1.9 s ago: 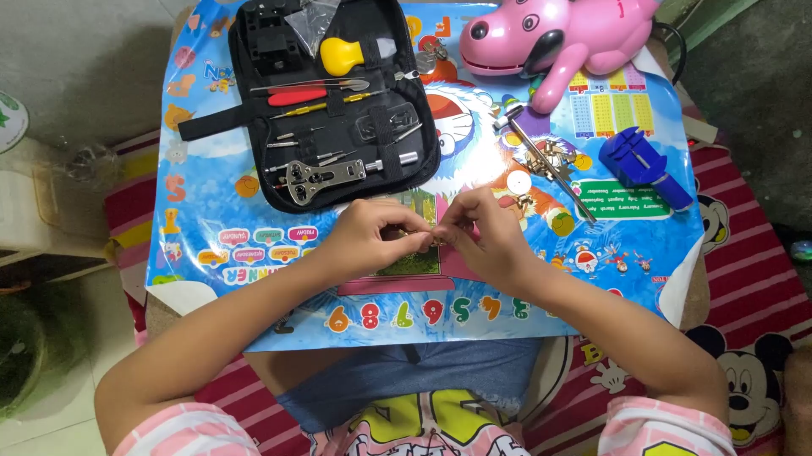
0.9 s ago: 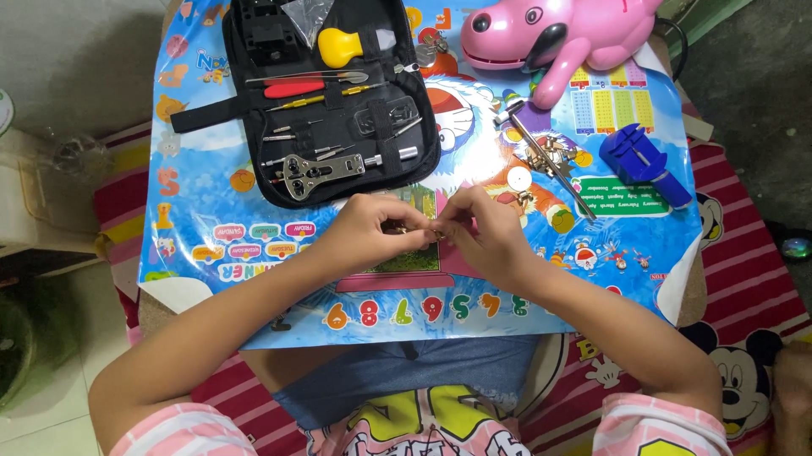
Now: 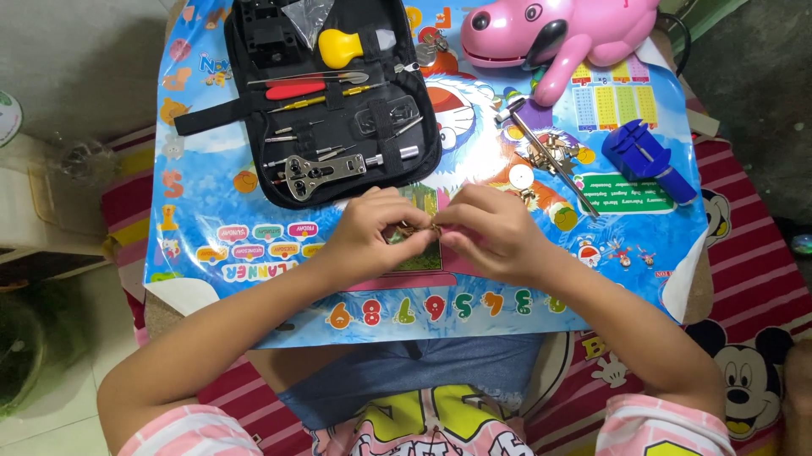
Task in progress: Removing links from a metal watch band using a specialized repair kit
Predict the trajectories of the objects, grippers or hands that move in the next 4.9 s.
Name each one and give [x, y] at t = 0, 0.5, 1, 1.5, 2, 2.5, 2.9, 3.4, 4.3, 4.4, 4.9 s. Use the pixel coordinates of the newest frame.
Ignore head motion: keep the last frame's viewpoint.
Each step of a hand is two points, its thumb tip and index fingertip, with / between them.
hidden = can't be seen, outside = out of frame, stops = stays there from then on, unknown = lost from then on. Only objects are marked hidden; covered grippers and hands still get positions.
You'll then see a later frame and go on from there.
gold metal watch band: [414, 229] [418, 226] [415, 226] [416, 227] [450, 244] [445, 236] [440, 227] [437, 234] [451, 246] stops
left hand: [434, 231]/[434, 230] [434, 224]/[437, 223] [434, 222]/[437, 220] [433, 224]/[432, 228] [448, 241]/[448, 241] [445, 235]/[441, 233] [439, 222]/[437, 222] [434, 226]/[436, 223] [450, 244]/[440, 239] [451, 246]/[441, 241] [458, 250]/[438, 248]
right hand: [440, 234]/[432, 220] [447, 224]/[441, 219] [446, 220]/[441, 219] [444, 221]/[438, 221] [588, 106]/[572, 104] [516, 204]/[519, 200] [452, 253]/[456, 248] [443, 256]/[444, 254] [472, 252]/[466, 241] [467, 253]/[470, 234] [465, 247]/[482, 264]

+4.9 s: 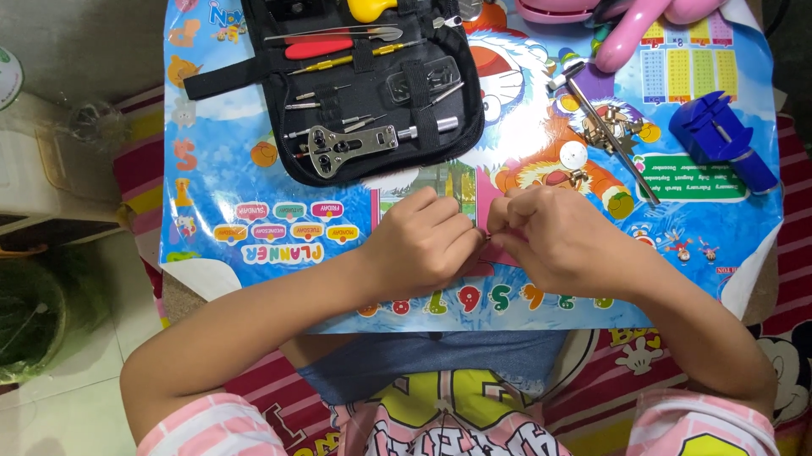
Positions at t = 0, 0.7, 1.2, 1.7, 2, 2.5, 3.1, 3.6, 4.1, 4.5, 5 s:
gold metal watch band: [486, 236] hidden hidden hidden [468, 248] [472, 240] hidden hidden [469, 244] [466, 230] [459, 219]
left hand: [493, 240]/[470, 234] [497, 239]/[473, 234] [490, 241]/[470, 237] [488, 240]/[473, 235] [490, 251]/[478, 246] [488, 239]/[468, 239] [490, 238]/[465, 239] [467, 240]/[474, 243] [472, 237]/[469, 239] [470, 228]/[472, 234] [472, 224]/[476, 223]
right hand: [500, 234]/[519, 255] [494, 234]/[508, 230] [492, 229]/[499, 207] [486, 237]/[491, 219] [490, 240]/[492, 238] [479, 230]/[482, 229] [481, 226]/[483, 233] [486, 236]/[494, 241] [489, 234]/[502, 251] [490, 224]/[496, 240] [481, 225]/[479, 224]

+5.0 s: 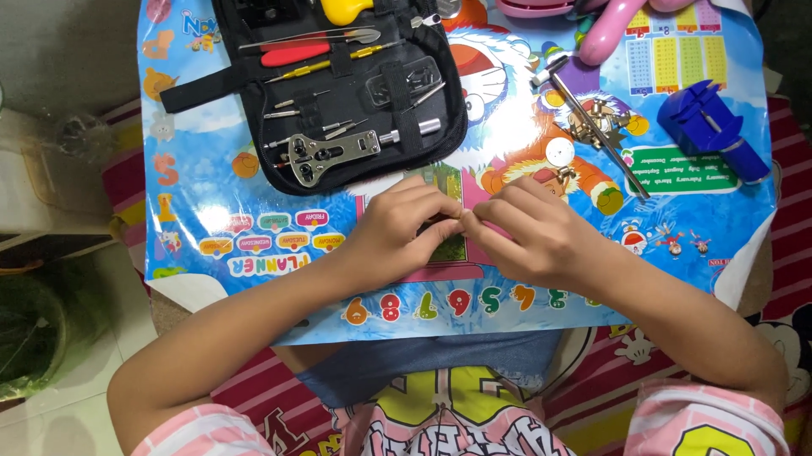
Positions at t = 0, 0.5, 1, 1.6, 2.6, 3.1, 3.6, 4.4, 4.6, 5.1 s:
gold metal watch band: [447, 217] [447, 215] [444, 219] [446, 218] [456, 215] [454, 214] [459, 214] stops
left hand: [460, 221]/[464, 220] [452, 217]/[461, 207] [456, 225]/[455, 193] [457, 227]/[437, 207] [455, 213]/[457, 210] [457, 210]/[424, 228] [459, 211]/[424, 234] [460, 209]/[464, 208] [458, 208]/[461, 207] [459, 207]/[458, 204]
right hand: [470, 222]/[467, 221] [467, 220]/[471, 212] [467, 217]/[473, 216] [480, 218]/[468, 191] [483, 226]/[470, 207] [488, 224]/[476, 205] [488, 221]/[478, 203] [478, 209]/[475, 208] stops

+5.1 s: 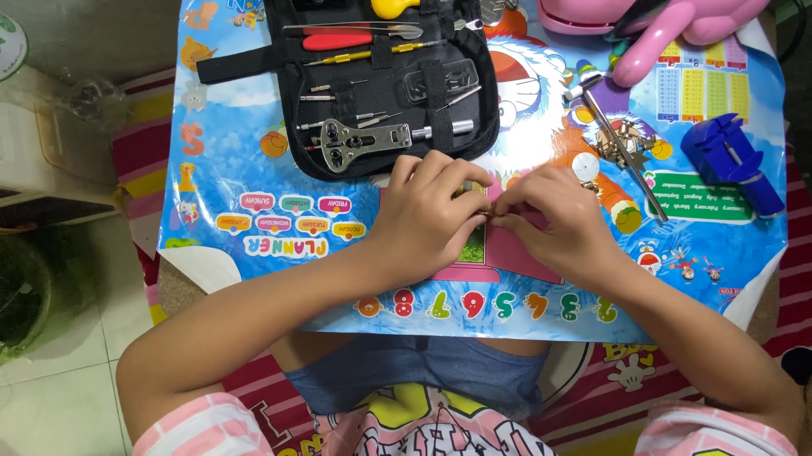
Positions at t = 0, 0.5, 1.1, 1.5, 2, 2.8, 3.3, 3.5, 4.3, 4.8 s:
small watchmaker's hammer: [622, 149] [622, 149] [622, 149] [619, 135] [627, 161] [540, 232] [543, 237] [538, 238] [545, 233] [540, 236]
right hand: [496, 215]/[496, 211] [493, 214]/[495, 212] [616, 127]/[632, 109] [610, 114]/[626, 112] [603, 159]/[617, 144] [548, 232]/[525, 221] [555, 231]/[516, 218] [546, 235]/[514, 221] [556, 230]/[519, 212] [549, 232]/[514, 216]

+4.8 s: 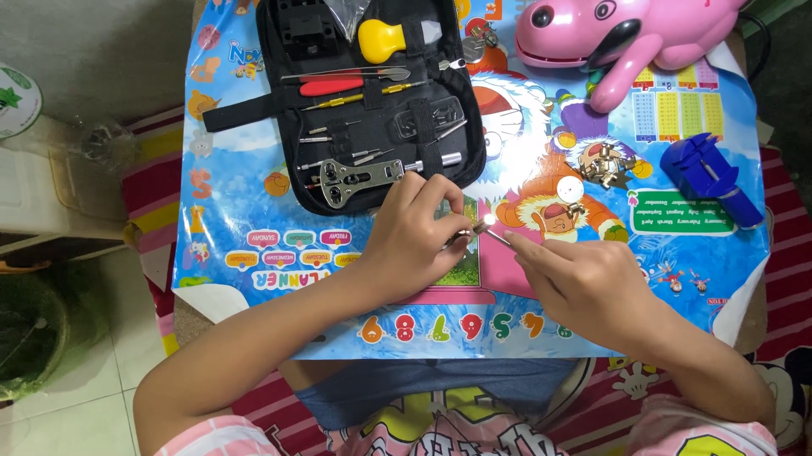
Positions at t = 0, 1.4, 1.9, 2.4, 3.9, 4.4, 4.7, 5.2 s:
small watchmaker's hammer: [525, 253] [524, 254] [540, 249] [525, 253] [529, 258] [547, 245] [527, 252] [535, 247]
left hand: [465, 231]/[460, 233] [465, 229]/[461, 232] [466, 235]/[464, 229] [467, 232]/[464, 228] [467, 233]/[462, 229] [475, 242]/[471, 239] [475, 241]/[468, 240] [484, 241]/[469, 239]
right hand: [534, 248]/[501, 235] [530, 248]/[503, 238] [546, 254]/[516, 225] [534, 256]/[513, 234] [541, 268]/[514, 236] [548, 250]/[535, 235] [520, 243]/[507, 249] [526, 237]/[519, 234]

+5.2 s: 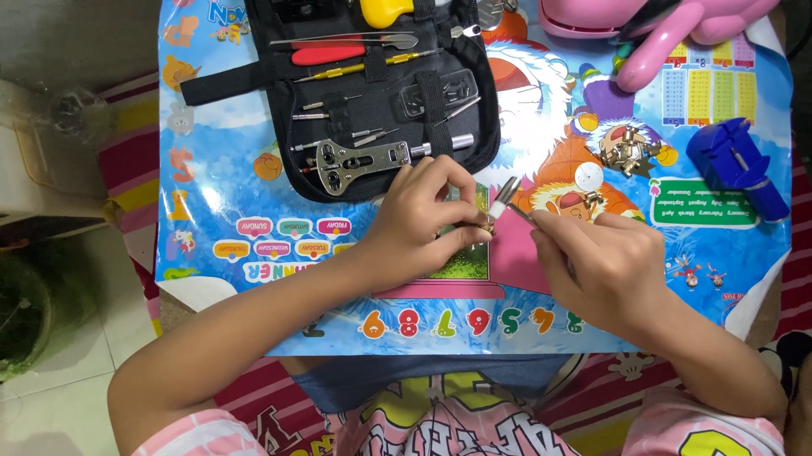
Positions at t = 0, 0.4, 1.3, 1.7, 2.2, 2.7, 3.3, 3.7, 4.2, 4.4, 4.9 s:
gold metal watch band: [475, 223] [476, 237] [478, 240] [480, 234] [475, 238] [480, 234] [500, 229] [496, 235] [495, 241] [493, 246] [486, 241]
small watchmaker's hammer: [549, 237] [540, 248] [542, 232] [546, 224] [543, 229] [542, 230] [516, 243] [516, 246] [519, 254] [524, 257] [528, 237]
left hand: [494, 230]/[478, 227] [496, 246]/[481, 239] [494, 250]/[491, 241] [493, 246]/[482, 242] [490, 245]/[476, 245] [494, 238]/[484, 238] [502, 233]/[476, 234] [497, 231]/[471, 243] [502, 236]/[472, 244] [507, 250]/[478, 251] [506, 252]/[488, 241]
right hand: [540, 226]/[532, 222] [506, 259]/[503, 223] [515, 246]/[503, 249] [513, 241]/[506, 238] [506, 237]/[499, 235] [509, 236]/[497, 239] [502, 243]/[492, 270] [495, 243]/[503, 281] [494, 249]/[506, 287] [502, 253]/[502, 288] [520, 234]/[517, 275]

